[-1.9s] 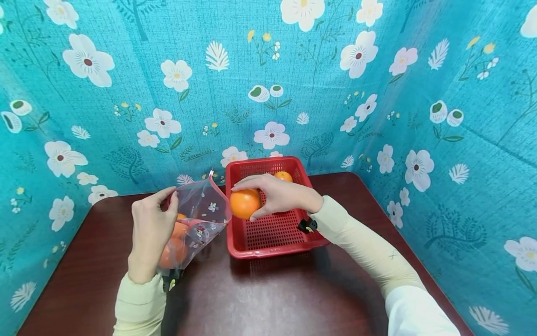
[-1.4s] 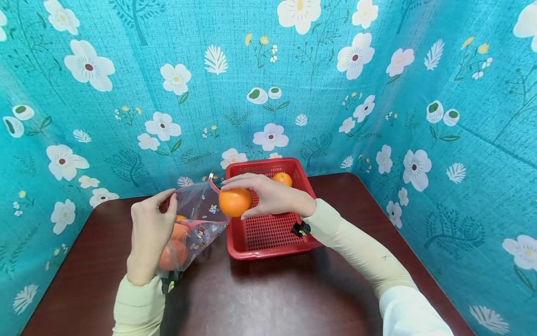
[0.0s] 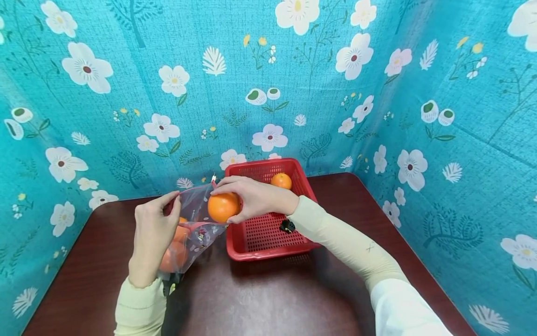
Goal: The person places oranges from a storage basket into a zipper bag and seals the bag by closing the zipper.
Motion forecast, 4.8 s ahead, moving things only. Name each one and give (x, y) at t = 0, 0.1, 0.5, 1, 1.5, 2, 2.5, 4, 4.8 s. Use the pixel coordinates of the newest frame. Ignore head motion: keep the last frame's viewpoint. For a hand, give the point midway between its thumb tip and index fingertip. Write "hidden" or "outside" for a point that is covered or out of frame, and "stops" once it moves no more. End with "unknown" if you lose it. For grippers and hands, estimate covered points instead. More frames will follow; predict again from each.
orange: (223, 207) (222, 207) (219, 209) (217, 210) (198, 237) stops
orange: hidden hidden hidden hidden (280, 200) (280, 200) (280, 200) (283, 211) (282, 210)
right hand: (224, 211) (223, 211) (219, 212) (217, 214) (220, 214) (229, 204) (248, 198) (280, 213) (278, 211)

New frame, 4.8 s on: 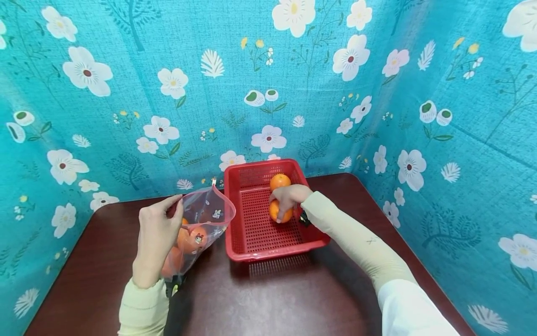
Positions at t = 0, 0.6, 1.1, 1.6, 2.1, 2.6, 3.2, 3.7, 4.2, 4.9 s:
orange: (280, 210) (265, 200) (248, 196) (242, 193) (235, 193) (228, 197) (220, 200) (213, 208) (214, 220) (210, 223)
right hand: (277, 212) (263, 204) (247, 200) (239, 197) (232, 196) (227, 200) (218, 205) (214, 213) (215, 226) (215, 226)

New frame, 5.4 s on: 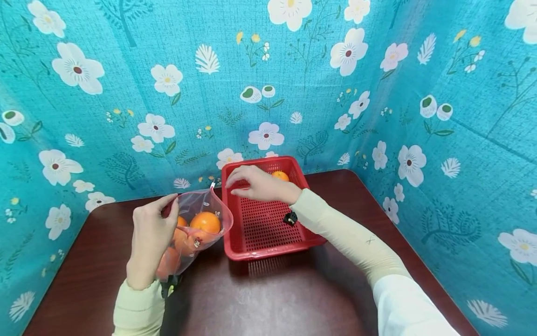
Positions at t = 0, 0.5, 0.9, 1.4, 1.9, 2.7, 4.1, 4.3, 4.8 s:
orange: (280, 178) (280, 178) (280, 178) (278, 184) (280, 188) (283, 190) (282, 189) (280, 189) (276, 190)
right hand: (232, 193) (256, 184) (268, 184) (276, 185) (282, 190) (283, 189) (282, 193) (281, 193) (275, 193)

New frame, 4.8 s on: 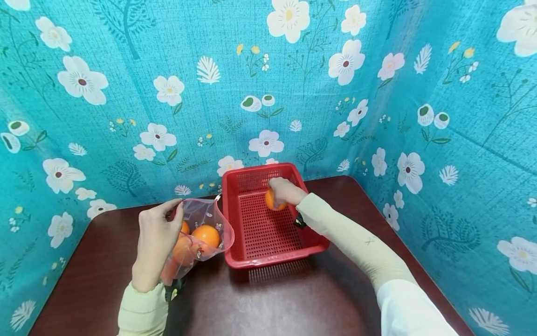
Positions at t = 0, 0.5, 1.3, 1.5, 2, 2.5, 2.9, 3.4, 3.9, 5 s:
orange: (275, 200) (267, 200) (252, 197) (249, 197) (241, 199) (237, 203) (230, 214) (218, 222) (210, 224) (199, 225)
right hand: (275, 200) (267, 199) (252, 200) (249, 200) (242, 202) (236, 205) (229, 214) (217, 225) (211, 226) (200, 227)

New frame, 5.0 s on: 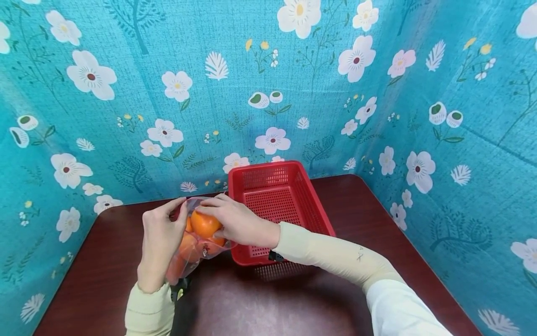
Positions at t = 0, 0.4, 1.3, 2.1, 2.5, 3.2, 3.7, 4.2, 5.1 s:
left hand: (191, 201) (190, 201) (193, 202) (195, 204) (200, 209) (198, 241) (196, 255) (204, 256) (172, 245)
right hand: (208, 224) (205, 227) (216, 214) (220, 210) (219, 211) (221, 209) (220, 211) (219, 212) (222, 198)

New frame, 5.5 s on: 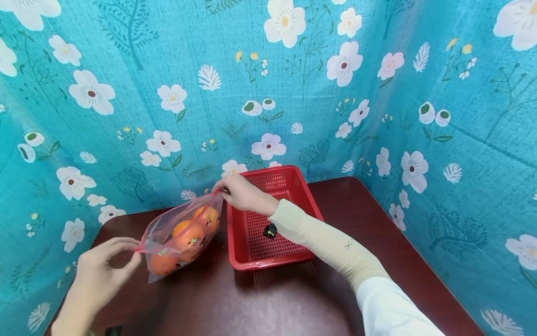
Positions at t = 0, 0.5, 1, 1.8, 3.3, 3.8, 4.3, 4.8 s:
clear zipper bag with cartoon print: (183, 237) (177, 232) (175, 233) (169, 228) (178, 225) stops
orange: (189, 236) (172, 237) (165, 247) (154, 240) (160, 234) stops
left hand: (145, 252) (118, 232) (124, 232) (107, 209) (134, 186) (212, 183) (218, 185) (218, 186)

